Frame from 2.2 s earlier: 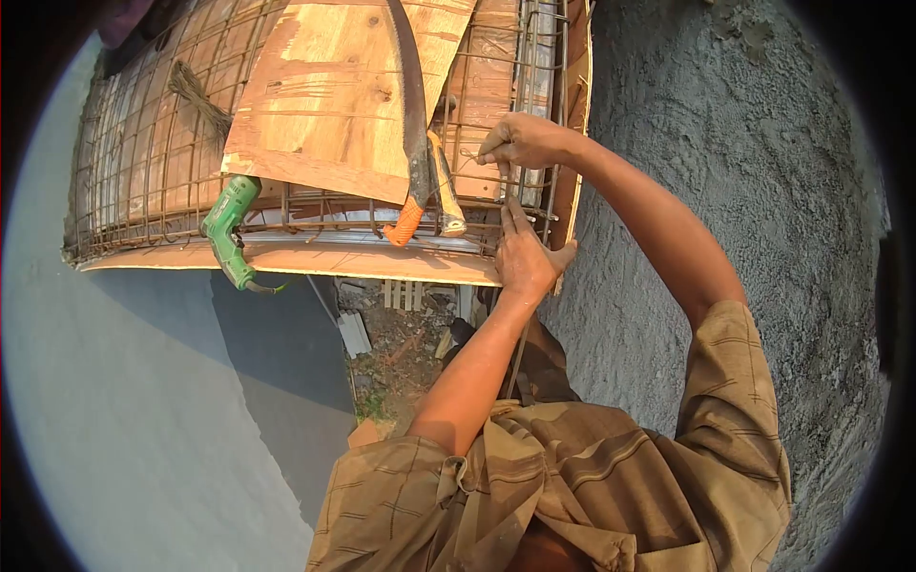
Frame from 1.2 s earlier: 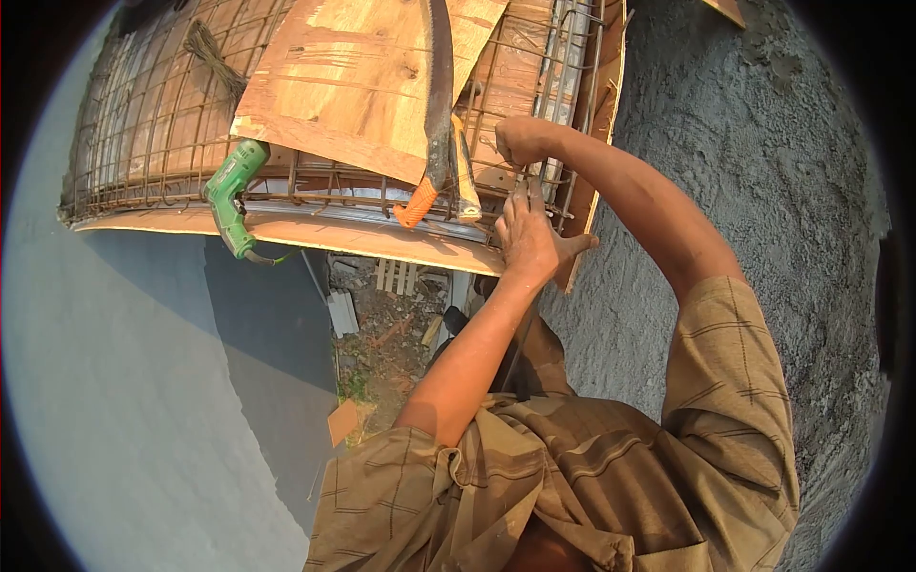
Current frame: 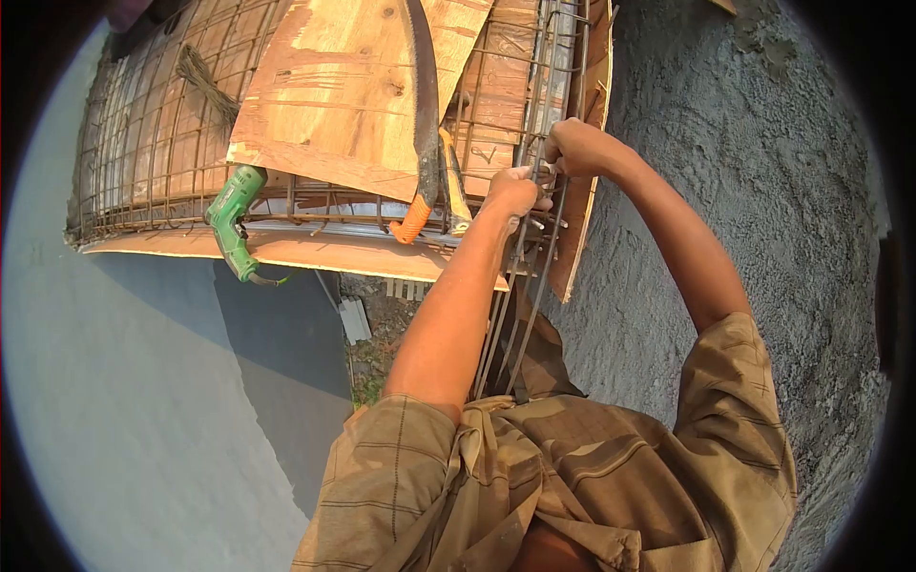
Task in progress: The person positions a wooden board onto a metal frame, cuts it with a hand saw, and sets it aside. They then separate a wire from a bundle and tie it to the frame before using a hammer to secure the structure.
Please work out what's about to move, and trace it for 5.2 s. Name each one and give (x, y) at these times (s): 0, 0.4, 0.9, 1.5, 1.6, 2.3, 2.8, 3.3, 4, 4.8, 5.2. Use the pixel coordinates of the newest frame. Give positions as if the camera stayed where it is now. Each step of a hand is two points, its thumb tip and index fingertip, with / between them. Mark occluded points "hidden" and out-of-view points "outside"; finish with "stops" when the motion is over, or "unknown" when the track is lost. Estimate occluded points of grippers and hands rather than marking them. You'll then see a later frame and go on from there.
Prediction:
thin tie wire: hidden (541, 171) (536, 166) hidden hidden hidden (587, 229) (598, 209) (609, 186) hidden hidden
long narrow plywood board: (598, 94) (598, 94) (598, 94) (598, 103) (599, 94) (597, 93) (593, 103) (595, 110) (593, 117) (593, 125) (592, 146)
left hand: (538, 192)/(547, 178) (536, 190)/(545, 172) (549, 185)/(529, 172) (574, 260)/(517, 210) (572, 260)/(516, 210) (572, 260)/(518, 209) (573, 262)/(517, 210) (573, 257)/(521, 207) (571, 257)/(522, 206) (571, 283)/(533, 227) (550, 255)/(545, 246)
right hand: (565, 166)/(561, 164) (560, 168)/(560, 163) (556, 174)/(558, 162) (549, 170)/(557, 166) (551, 169)/(555, 163) (577, 179)/(579, 177) (601, 237)/(624, 242) (548, 177)/(561, 211) (656, 134)/(658, 156) (419, 177)/(436, 198) (476, 226)/(473, 228)

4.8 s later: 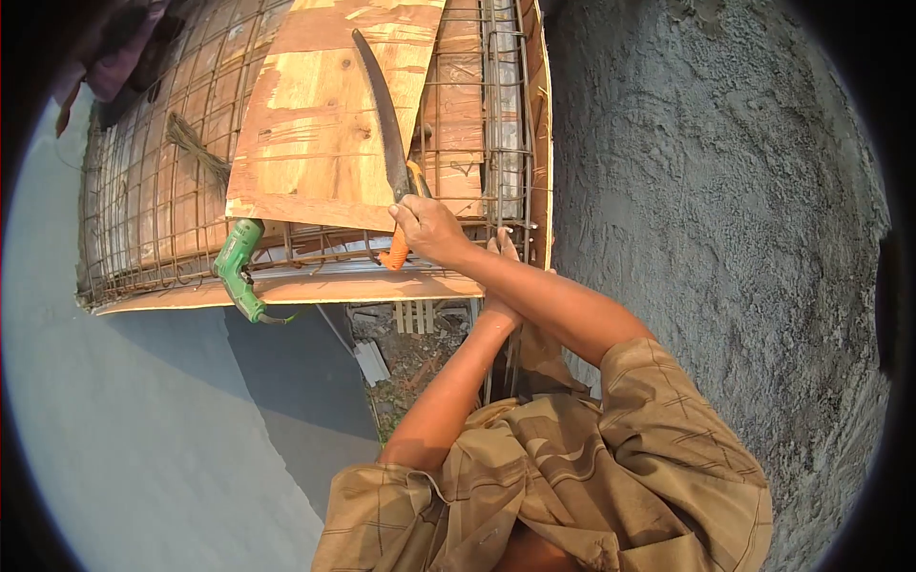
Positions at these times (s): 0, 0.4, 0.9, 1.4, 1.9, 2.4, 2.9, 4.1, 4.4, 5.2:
thin tie wire: hidden hidden (481, 224) (568, 227) (546, 240) (537, 211) (522, 216) (508, 195) (509, 195) (515, 199)
long narrow plywood board: (541, 129) (544, 148) stops
left hand: (551, 279)/(506, 234) (511, 250)/(508, 245) (501, 186)/(495, 189) (504, 185)/(496, 190) (504, 190)/(490, 191) (508, 190)/(495, 187) (511, 190)/(512, 194) (493, 196)/(496, 187) (491, 194)/(489, 188) (479, 189)/(477, 184)
right hand: (391, 206)/(410, 222) (448, 240)/(446, 243) (468, 265)/(478, 275) (596, 223)/(599, 237) (573, 245)/(570, 240) (570, 217)/(573, 218) (550, 227)/(549, 228) (532, 200)/(527, 199) (533, 207)/(534, 205) (550, 209)/(548, 210)

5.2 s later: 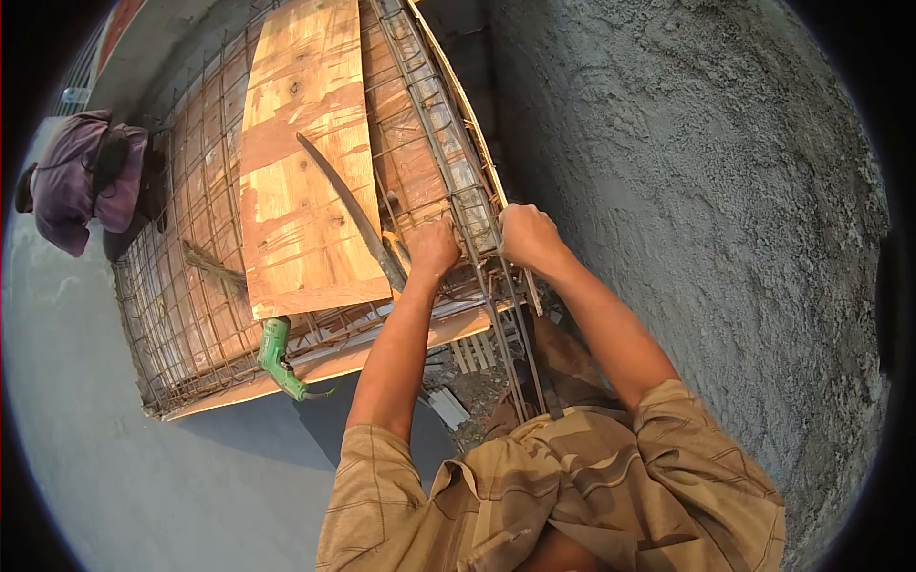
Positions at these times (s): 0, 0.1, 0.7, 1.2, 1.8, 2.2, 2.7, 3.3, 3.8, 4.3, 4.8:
thin tie wire: (479, 233) (481, 232) (485, 210) hidden hidden hidden hidden hidden hidden hidden hidden
long narrow plywood board: (472, 129) (472, 129) (472, 129) (472, 129) (501, 201) (501, 198) (497, 188) (480, 171) stops
left hand: (449, 234)/(447, 230) (450, 231)/(449, 234) (477, 215)/(472, 200) (485, 209)/(471, 210) (474, 209)/(469, 210) (475, 229)/(471, 225) (526, 388)/(500, 370) (552, 433)/(525, 404) (516, 456)/(512, 445) (455, 442)/(458, 435) (371, 351)/(381, 351)
right hand: (508, 233)/(508, 234) (508, 231)/(508, 232) (504, 233)/(498, 211) (595, 283)/(596, 272) (528, 295)/(531, 271) (526, 295)/(528, 271) (524, 293)/(522, 283) (580, 382)/(582, 379) (577, 387)/(578, 378) (538, 386)/(534, 368) (524, 363)/(513, 349)

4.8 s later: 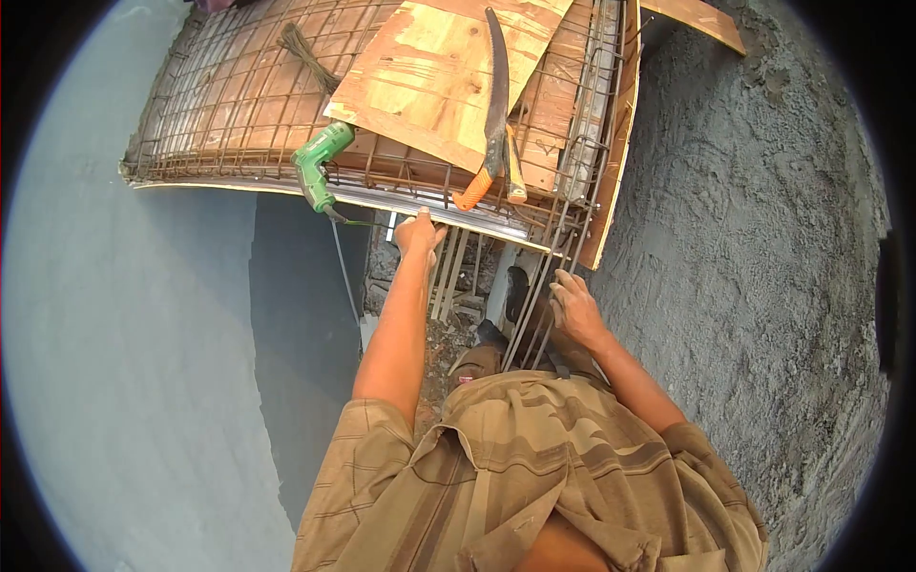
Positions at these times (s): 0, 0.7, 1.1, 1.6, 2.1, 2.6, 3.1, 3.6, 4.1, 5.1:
curved hand saw with orange handle: (497, 114) (497, 114) (497, 114) (497, 114) (497, 114) (497, 114) (475, 91) (455, 104) (469, 46) (469, 46)
hammer with black and orange handle: (514, 164) (514, 164) (514, 164) (514, 164) (514, 164) (514, 164) (514, 164) (514, 164) (514, 164) (541, 107)
left hand: (425, 207)/(426, 216) (428, 208)/(427, 218) (427, 206)/(425, 217) (426, 208)/(428, 221) (415, 351)/(431, 343) (425, 487)/(441, 450) (420, 462)/(425, 439) (440, 465)/(442, 434) (418, 465)/(426, 440) (422, 470)/(425, 443)
right hand: (555, 302)/(553, 285) (554, 299)/(552, 285) (553, 297)/(551, 284) (555, 290)/(555, 279) (504, 159)/(516, 142) (493, 128)/(501, 138) (471, 146)/(479, 148) (460, 120)/(468, 122) (475, 62)/(488, 51) (566, 114)/(548, 105)

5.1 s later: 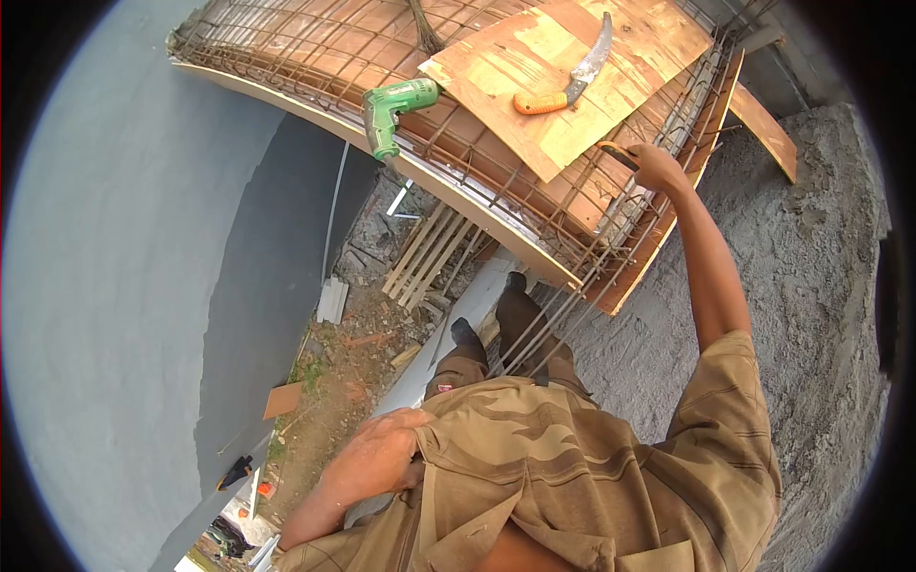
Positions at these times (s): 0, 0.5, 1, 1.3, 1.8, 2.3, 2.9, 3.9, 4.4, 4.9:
hammer with black and orange handle: (624, 157) (644, 226) (655, 290) (656, 305) (637, 320) (632, 306) (627, 312) (500, 221) (501, 222) (508, 220)
left hand: (430, 464)/(439, 436) (418, 478)/(425, 472) (411, 369)/(423, 368) (440, 330)/(448, 323) (467, 214)/(465, 207) (480, 201)/(479, 197) (468, 195)/(467, 191) (463, 195)/(461, 184) stops
right hand: (645, 174)/(631, 158) (680, 263)/(663, 226) (633, 345)/(642, 306) (625, 336)/(632, 326) (603, 341)/(611, 328) (605, 328)/(608, 319) (600, 330)/(605, 324) (504, 252)/(514, 227) (506, 255)/(516, 230) (513, 249)/(522, 225)

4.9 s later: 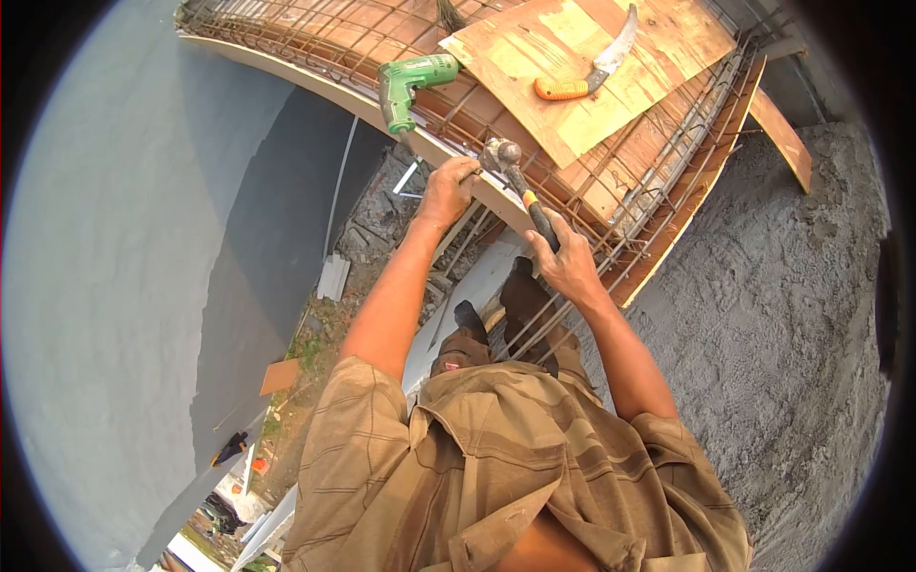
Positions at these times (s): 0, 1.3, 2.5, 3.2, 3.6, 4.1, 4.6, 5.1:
hammer with black and orange handle: (531, 203) (524, 210) (529, 210) (526, 209) (552, 214) (568, 215) stops
left hand: (475, 176)/(478, 164) (478, 178)/(479, 166) (477, 176)/(479, 168) (472, 176)/(477, 163) (480, 177)/(480, 171) (483, 173)/(476, 170) (471, 136)/(461, 142) (465, 160)/(466, 153)
right hand: (531, 233)/(541, 209) (520, 241)/(531, 214) (527, 240)/(537, 215) (520, 237)/(532, 210) (546, 240)/(558, 221) (560, 241)/(571, 224) stops

